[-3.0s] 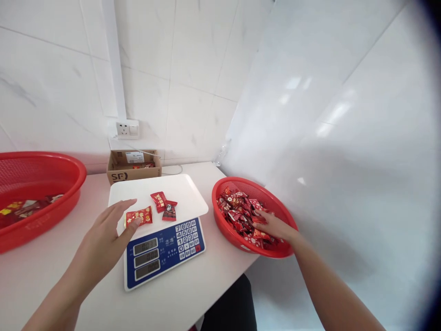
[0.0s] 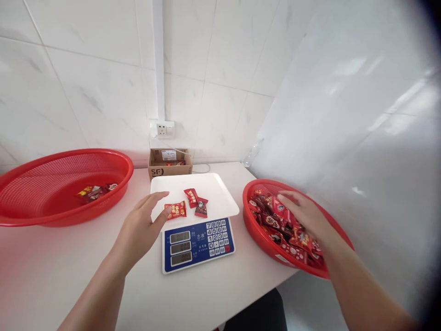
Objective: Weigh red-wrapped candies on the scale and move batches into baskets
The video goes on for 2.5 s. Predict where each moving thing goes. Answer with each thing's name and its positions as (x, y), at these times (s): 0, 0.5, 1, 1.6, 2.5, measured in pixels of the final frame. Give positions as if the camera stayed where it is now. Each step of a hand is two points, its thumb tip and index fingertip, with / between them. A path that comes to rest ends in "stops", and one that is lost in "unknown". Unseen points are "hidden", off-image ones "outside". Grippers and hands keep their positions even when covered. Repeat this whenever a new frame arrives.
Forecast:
red candy packet with black and white logo: (284, 200) (207, 194) stops
small red candy packet with dark print: hidden hidden (240, 292) (247, 276) (187, 196)
left hand: (169, 207)/(167, 195) (177, 223)/(177, 211) (244, 300)/(248, 292) (233, 275)/(238, 271) (180, 213)/(176, 202)
right hand: (273, 194)/(271, 193) (223, 176)/(223, 174) (256, 266)/(243, 254) (252, 274)/(248, 281) (272, 249)/(268, 236)

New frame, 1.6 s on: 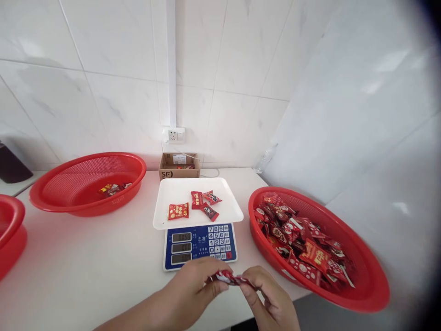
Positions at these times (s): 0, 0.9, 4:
small red candy packet with dark print: (233, 279) (184, 196) (184, 196)
red plastic mesh basket: (8, 232) (8, 232) (60, 282)
left hand: (225, 279)/(231, 276) (182, 213)/(180, 203) (94, 217)/(96, 198)
right hand: (245, 282)/(241, 288) (274, 260)/(272, 246) (272, 260)/(269, 247)

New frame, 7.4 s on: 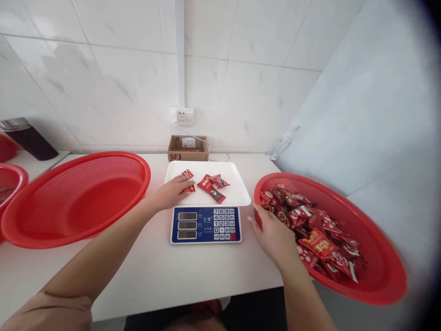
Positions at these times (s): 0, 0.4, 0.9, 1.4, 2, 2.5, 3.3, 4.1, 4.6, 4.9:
red candy packet with black and white logo: (220, 181) (220, 181) (219, 182) (233, 177) hidden hidden hidden hidden hidden hidden
dark red candy packet with white picture: hidden hidden hidden hidden hidden (281, 188) (211, 179) (208, 184) (213, 189) (213, 189)
left hand: (191, 192)/(195, 182) (199, 193)/(203, 182) (216, 194)/(219, 197) (234, 181)/(240, 175) (217, 224)/(220, 217) (199, 247)/(204, 245) (199, 249)/(204, 251) (200, 251)/(204, 254) (209, 278)/(213, 272) (209, 273)/(213, 269)
right hand: (253, 217)/(254, 205) (253, 217)/(254, 206) (254, 217)/(253, 206) (254, 218)/(253, 206) (292, 203)/(286, 203) (280, 192)/(282, 194) (224, 179)/(221, 171) (204, 182)/(202, 173) (262, 230)/(263, 213) (262, 222)/(261, 207)

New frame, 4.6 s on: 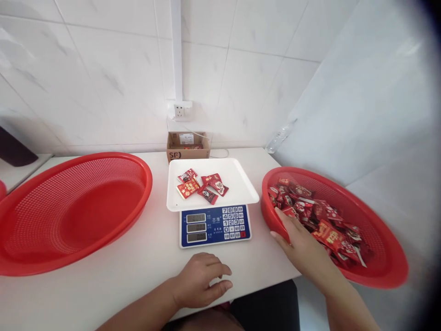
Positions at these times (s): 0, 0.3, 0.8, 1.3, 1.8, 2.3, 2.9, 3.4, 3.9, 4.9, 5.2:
red and gold candy packet: (188, 188) (188, 188) (188, 188) (188, 188) (194, 184) (160, 186) (112, 188) stops
red candy packet with pale lettering: (209, 180) (209, 180) (209, 180) (209, 180) (209, 180) (209, 180) (215, 184) (172, 166) hidden hidden hidden
dark red and black candy packet: (208, 194) (208, 194) (208, 194) (208, 194) (208, 194) (208, 194) (213, 190) (171, 169) hidden hidden hidden
small red candy packet with dark print: (187, 176) (187, 176) (187, 176) (187, 176) (190, 176) (148, 186) (83, 201) stops
dark red candy packet with white picture: (219, 188) (219, 188) (219, 188) (219, 188) (219, 188) (219, 188) (221, 184) (176, 164) (127, 195) stops
left hand: (229, 283)/(231, 276) (227, 278)/(230, 272) (228, 276)/(229, 271) (198, 204)/(197, 191) (196, 188)/(201, 179) (156, 171)/(149, 161) (228, 194)/(224, 179) (183, 167)/(176, 167) unknown
right hand: (274, 226)/(273, 209) (274, 218)/(270, 203) (271, 214)/(268, 200) (276, 216)/(269, 202) (276, 217)/(268, 203) (277, 218)/(268, 204) (277, 218)/(268, 203) (276, 219)/(268, 203) (291, 213)/(283, 196) (316, 235)/(293, 213) (314, 225)/(296, 205)

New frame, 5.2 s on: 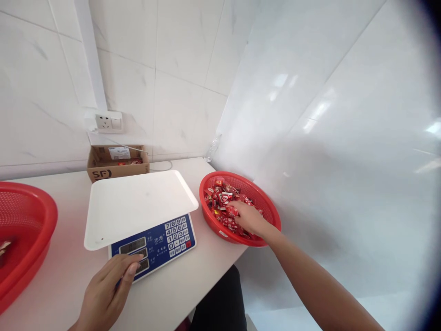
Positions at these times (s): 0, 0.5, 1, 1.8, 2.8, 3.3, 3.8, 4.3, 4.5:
red candy packet with white picture: (233, 211) (184, 205) (135, 198) stops
red candy packet with black and white logo: hidden (221, 186) (166, 185) (165, 195) stops
red candy packet with white circles: hidden hidden hidden (240, 202) (138, 219) stops
right hand: (238, 218)/(226, 205) (222, 189)/(221, 178) (164, 188)/(163, 179) (239, 203)/(239, 200) (195, 193)/(192, 186) (233, 214)/(229, 205) (243, 198)/(235, 194) (239, 188)/(237, 185) (233, 188)/(231, 185)

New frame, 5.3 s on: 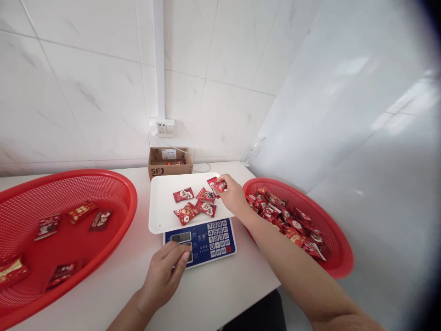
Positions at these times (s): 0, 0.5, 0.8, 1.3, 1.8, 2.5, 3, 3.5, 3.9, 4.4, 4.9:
red candy packet with white label: (216, 187) (197, 200) stops
small bright red candy packet: (223, 186) (225, 185) (273, 213) (280, 226) (279, 230) (243, 299) (233, 284) (178, 195) (194, 209) (194, 209) (186, 204)
left hand: (186, 253)/(192, 252) (184, 253)/(191, 251) (178, 255)/(186, 250) (131, 239)/(126, 229) (152, 256)/(150, 242) (247, 299)/(248, 282) (236, 281)/(231, 286) (183, 193)/(181, 196) (176, 206)/(173, 207) (160, 233)/(160, 235) (185, 199)/(184, 195)
right hand: (215, 187)/(216, 184) (215, 184)/(216, 186) (263, 209)/(261, 216) (271, 225)/(272, 220) (274, 226)/(274, 210) (239, 303)/(223, 260) (251, 297)/(235, 265) (271, 245)/(263, 229) (271, 247)/(264, 233) stops

